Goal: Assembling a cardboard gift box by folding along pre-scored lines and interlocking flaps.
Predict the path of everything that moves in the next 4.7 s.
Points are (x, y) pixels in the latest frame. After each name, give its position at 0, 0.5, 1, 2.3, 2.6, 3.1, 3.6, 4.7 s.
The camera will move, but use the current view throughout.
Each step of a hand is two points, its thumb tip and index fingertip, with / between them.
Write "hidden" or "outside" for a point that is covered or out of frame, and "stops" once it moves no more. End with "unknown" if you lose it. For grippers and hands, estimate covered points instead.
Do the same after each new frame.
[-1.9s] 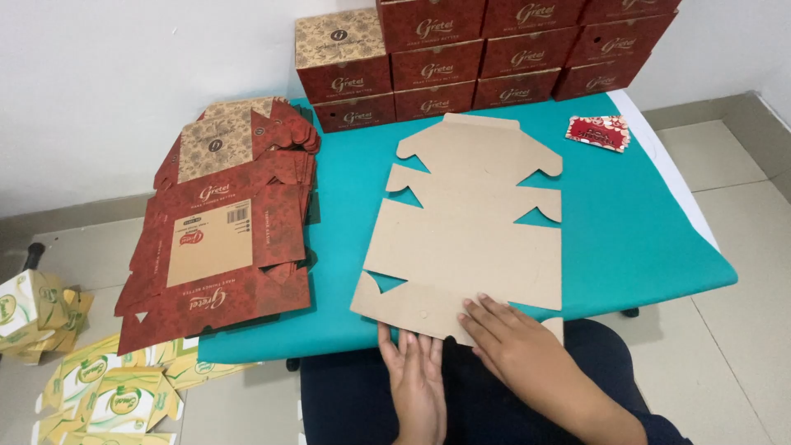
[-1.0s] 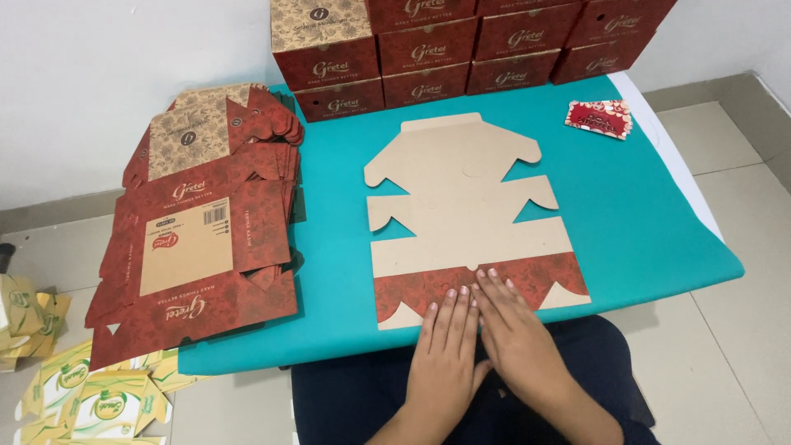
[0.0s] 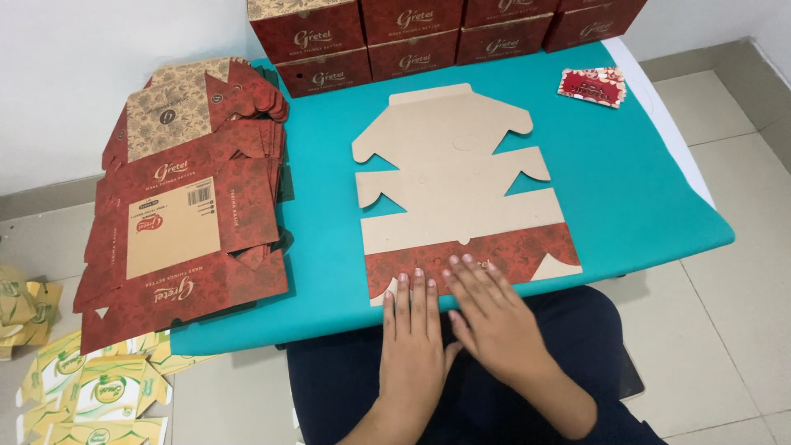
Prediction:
left hand: (463, 345)/(430, 283) (456, 335)/(447, 276) (448, 315)/(443, 275) (484, 321)/(457, 256) (484, 319)/(461, 255) (395, 219)/(351, 178) (460, 275)/(435, 227) (458, 318)/(439, 258)
right hand: (449, 313)/(449, 267) (478, 305)/(510, 254) (490, 306)/(501, 240) (468, 180)/(462, 170) (472, 182)/(464, 168) (477, 183)/(471, 170) (472, 191)/(467, 172) (505, 270)/(518, 231)

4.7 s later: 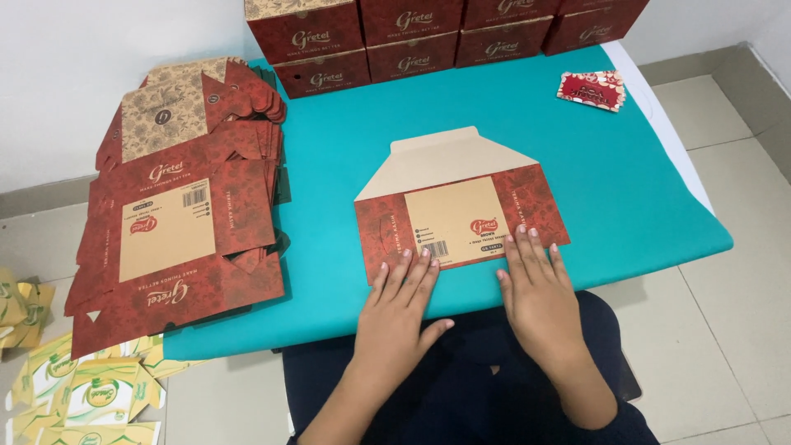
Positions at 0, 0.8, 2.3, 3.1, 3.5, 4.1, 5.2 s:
red and tan cardboard box blank: (457, 208) (460, 208) (471, 238) (457, 187) (454, 183) (455, 186) (450, 181)
left hand: (452, 322)/(433, 261) (456, 323)/(434, 262) (417, 289)/(400, 263) (387, 224)/(343, 194) (452, 294)/(435, 253) (473, 307)/(435, 253) (483, 323)/(436, 254)
right hand: (499, 273)/(512, 235) (511, 267)/(517, 239) (519, 192)/(508, 193) (445, 279)/(441, 240) (451, 286)/(450, 250) (477, 262)/(479, 240) (550, 202)/(552, 192)

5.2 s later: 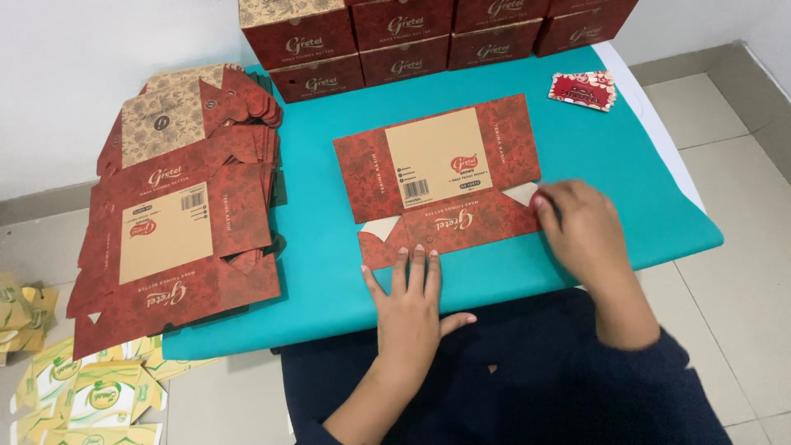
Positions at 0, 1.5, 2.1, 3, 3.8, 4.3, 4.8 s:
red and tan cardboard box blank: (442, 180) (482, 200) (486, 199) (489, 200) (487, 200) (488, 188) (489, 188)
left hand: (476, 319)/(430, 253) (383, 289)/(399, 272) (383, 258)/(382, 253) (400, 292)/(392, 265) (404, 293)/(401, 261) (405, 290)/(406, 256) (415, 284)/(407, 258)
right hand: (540, 201)/(543, 191) (476, 298)/(462, 268) (420, 290)/(405, 274) (420, 292)/(395, 260) (471, 317)/(461, 262) (464, 223)/(468, 189) (429, 283)/(424, 255)

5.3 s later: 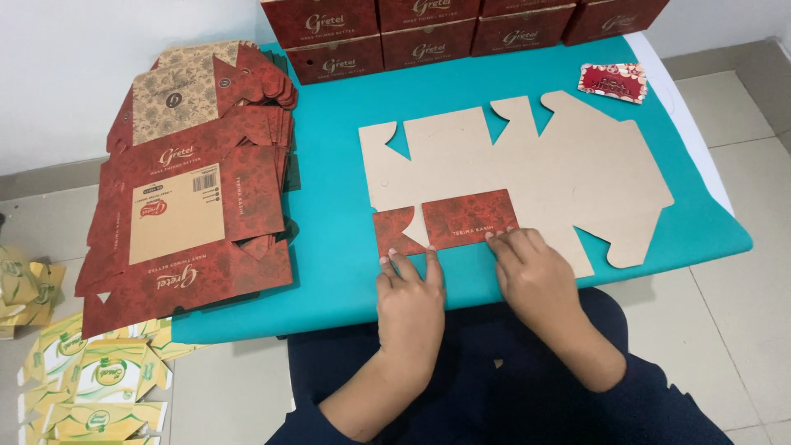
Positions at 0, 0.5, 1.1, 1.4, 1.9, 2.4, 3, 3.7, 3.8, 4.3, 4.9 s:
red and tan cardboard box blank: (509, 180) (508, 180) (507, 174) (493, 171) stops
left hand: (424, 282)/(422, 247) (428, 282)/(422, 247) (448, 288)/(404, 240) (503, 284)/(500, 225) (536, 305)/(499, 230) (546, 313)/(508, 225) (535, 311)/(508, 227) (533, 310)/(504, 226) (532, 311)/(505, 226) (520, 307)/(506, 224) (536, 312)/(505, 223)
right hand: (499, 258)/(492, 234) (505, 249)/(508, 234) (501, 263)/(501, 231) (489, 263)/(485, 235) (551, 267)/(547, 236) (528, 210)/(540, 196) (532, 235)/(522, 227) (541, 243)/(528, 222) (561, 241)/(545, 221) (521, 252)/(516, 223) (613, 225)/(649, 186)

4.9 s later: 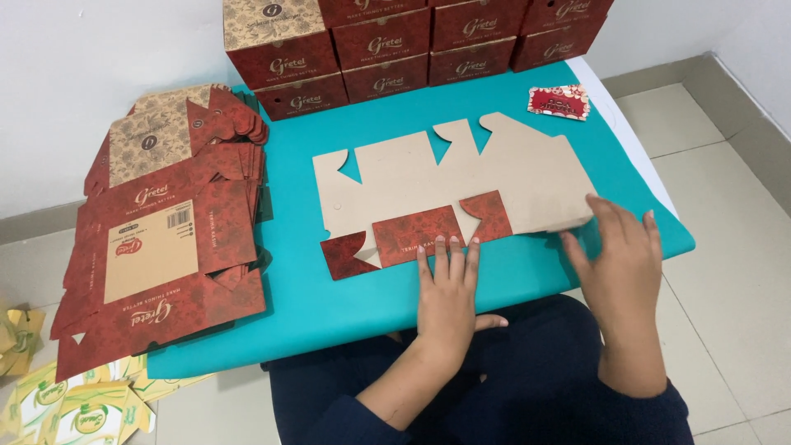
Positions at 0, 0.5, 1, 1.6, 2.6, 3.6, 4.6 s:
red and tan cardboard box blank: (455, 193) (454, 191) (453, 192) (453, 193) (453, 193) (421, 224) (416, 211)
left hand: (507, 324)/(470, 240) (532, 308)/(467, 241) (565, 318)/(537, 229) (568, 311)/(537, 229) (558, 301)/(532, 226) (483, 339)/(468, 295) (389, 340)/(388, 325)
right hand: (565, 236)/(592, 198) (549, 215)/(559, 204) (545, 218)/(555, 216) (569, 209)/(571, 220) (588, 215)/(591, 210) (559, 296)/(541, 279) (421, 346)/(415, 320)

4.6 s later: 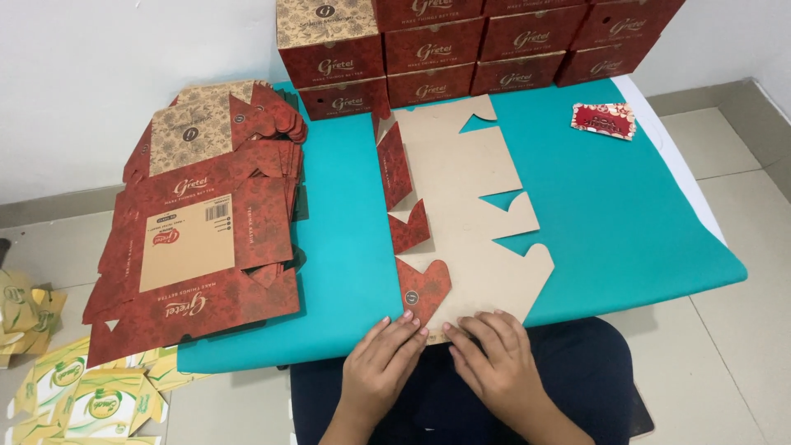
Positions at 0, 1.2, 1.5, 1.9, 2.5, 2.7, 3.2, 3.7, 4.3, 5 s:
red and tan cardboard box blank: (457, 216) (480, 242) (511, 245) (506, 238) (494, 238) (492, 239) (497, 246) (497, 244) (493, 242) (495, 237)
left hand: (423, 346)/(424, 330) (417, 359)/(418, 350) (375, 308)/(374, 278) (382, 299)/(365, 266) (380, 309)/(379, 291) (388, 325)/(386, 296) (390, 325)/(383, 285) (401, 318)/(386, 290) (445, 317)/(440, 271) (451, 316)/(440, 273)
right hand: (454, 353)/(450, 326) (534, 342)/(508, 309) (502, 351)/(490, 327) (432, 303)/(424, 275) (411, 274)/(409, 230) (408, 290)/(403, 269) (391, 313)/(387, 292) (433, 303)/(431, 283) (468, 338)/(448, 296) (489, 259)/(490, 215)

